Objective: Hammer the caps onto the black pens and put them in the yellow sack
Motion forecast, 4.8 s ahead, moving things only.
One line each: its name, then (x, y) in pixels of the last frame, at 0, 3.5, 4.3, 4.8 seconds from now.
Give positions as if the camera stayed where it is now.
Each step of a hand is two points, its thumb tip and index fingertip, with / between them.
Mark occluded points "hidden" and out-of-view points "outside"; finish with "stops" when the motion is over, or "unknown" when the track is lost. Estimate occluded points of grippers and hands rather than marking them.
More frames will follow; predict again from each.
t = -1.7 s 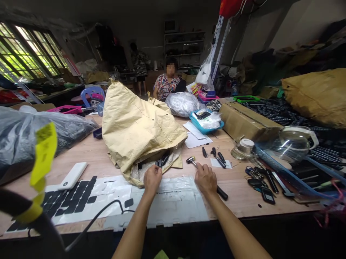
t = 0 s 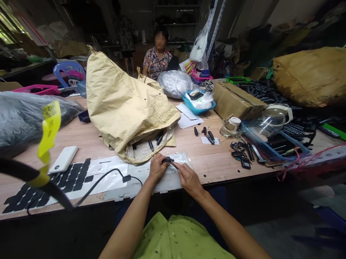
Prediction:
small hammer with black grip: (183, 171) (200, 156) stops
black pen: (151, 145) (151, 145) (151, 147) (164, 149)
left hand: (167, 163)/(169, 161) (220, 206)/(211, 209) (153, 149)/(150, 150) (161, 152)/(163, 150)
right hand: (180, 170)/(172, 162) (193, 149)/(191, 144) stops

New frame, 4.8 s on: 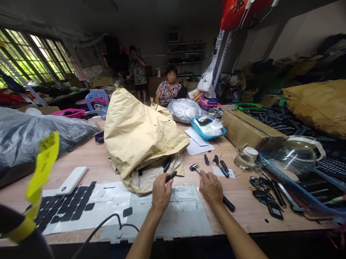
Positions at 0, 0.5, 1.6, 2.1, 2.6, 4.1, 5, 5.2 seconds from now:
small hammer with black grip: (212, 186) (211, 186) (212, 188) (211, 187) (212, 186) (193, 208) (216, 190) (219, 192)
black pen: (171, 177) (174, 189) (156, 153) (175, 182) (175, 192) (173, 192) (193, 235) hidden
left hand: (167, 179)/(170, 177) (170, 191)/(174, 189) (158, 153)/(159, 156) (173, 185)/(175, 182) (171, 193)/(175, 191) (175, 194)/(177, 192) (192, 237)/(193, 232) outside
right hand: (203, 178)/(200, 171) (203, 178)/(200, 171) (204, 178)/(200, 171) (203, 178)/(199, 171) (203, 177)/(200, 171) (192, 207)/(183, 194) (207, 179)/(203, 173) (207, 179)/(204, 173)

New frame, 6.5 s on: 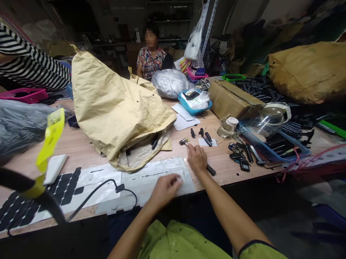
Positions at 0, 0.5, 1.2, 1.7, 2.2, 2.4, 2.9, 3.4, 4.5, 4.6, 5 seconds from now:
small hammer with black grip: (197, 157) (197, 156) (196, 157) (181, 177) (184, 174) (195, 159) (195, 156) (195, 156) (195, 156) (195, 158) (181, 174)
black pen: (155, 144) (154, 144) (167, 164) (168, 164) (167, 164) (167, 165) (182, 200) hidden hidden hidden hidden
black pen: (154, 139) (154, 139) (154, 139) (154, 139) (154, 139) (154, 139) (154, 139) (154, 139) (166, 163) stops
left hand: (180, 180)/(182, 180) (154, 147)/(153, 147) (165, 167)/(165, 164) (164, 166)/(167, 164) (164, 165)/(166, 163) (163, 166)/(165, 164) (176, 197)/(178, 194) unknown
right hand: (191, 150)/(189, 145) (190, 150)/(188, 144) (191, 152)/(186, 146) (178, 174)/(169, 166) (182, 171)/(175, 163) (189, 154)/(184, 148) (188, 151)/(186, 145) (188, 151)/(186, 145) (189, 151)/(185, 145) (189, 152)/(184, 146) (178, 171)/(170, 164)

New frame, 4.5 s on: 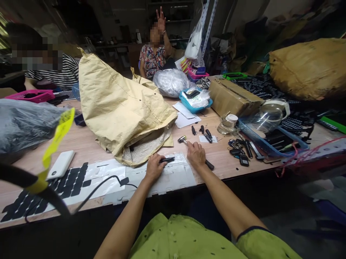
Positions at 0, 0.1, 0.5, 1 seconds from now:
small hammer with black grip: (196, 153) (196, 155) (182, 170) (183, 170)
right hand: (190, 148)/(187, 142) (190, 149)/(185, 143) (179, 167)/(172, 160) (181, 167)/(173, 160)

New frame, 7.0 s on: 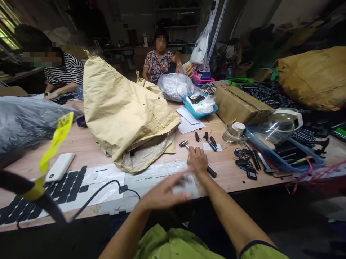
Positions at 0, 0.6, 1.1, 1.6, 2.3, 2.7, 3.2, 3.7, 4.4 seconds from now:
left hand: (191, 195)/(193, 169) (136, 154)/(133, 152) (129, 124)/(130, 120) (135, 142)/(136, 135) (130, 134)/(133, 131) (131, 117)/(135, 119) (145, 152)/(143, 152) (147, 151)/(145, 148) (167, 172)/(167, 168)

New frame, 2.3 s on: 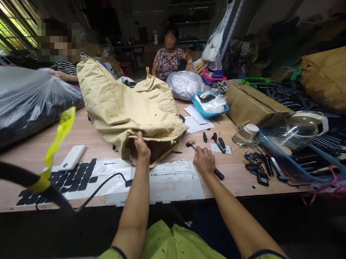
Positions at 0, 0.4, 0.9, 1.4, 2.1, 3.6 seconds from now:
small hammer with black grip: (205, 160) (204, 160) (204, 160) (203, 158) (203, 159) (192, 180)
left hand: (137, 130)/(140, 127) (139, 114)/(143, 116) (151, 149)/(149, 149) (153, 148)/(151, 145) (171, 170)/(172, 166) (171, 167)/(174, 164)
right hand: (198, 153)/(196, 147) (198, 154)/(196, 148) (197, 154)/(196, 148) (196, 153)/(195, 147) (198, 152)/(194, 147) (188, 174)/(182, 165)

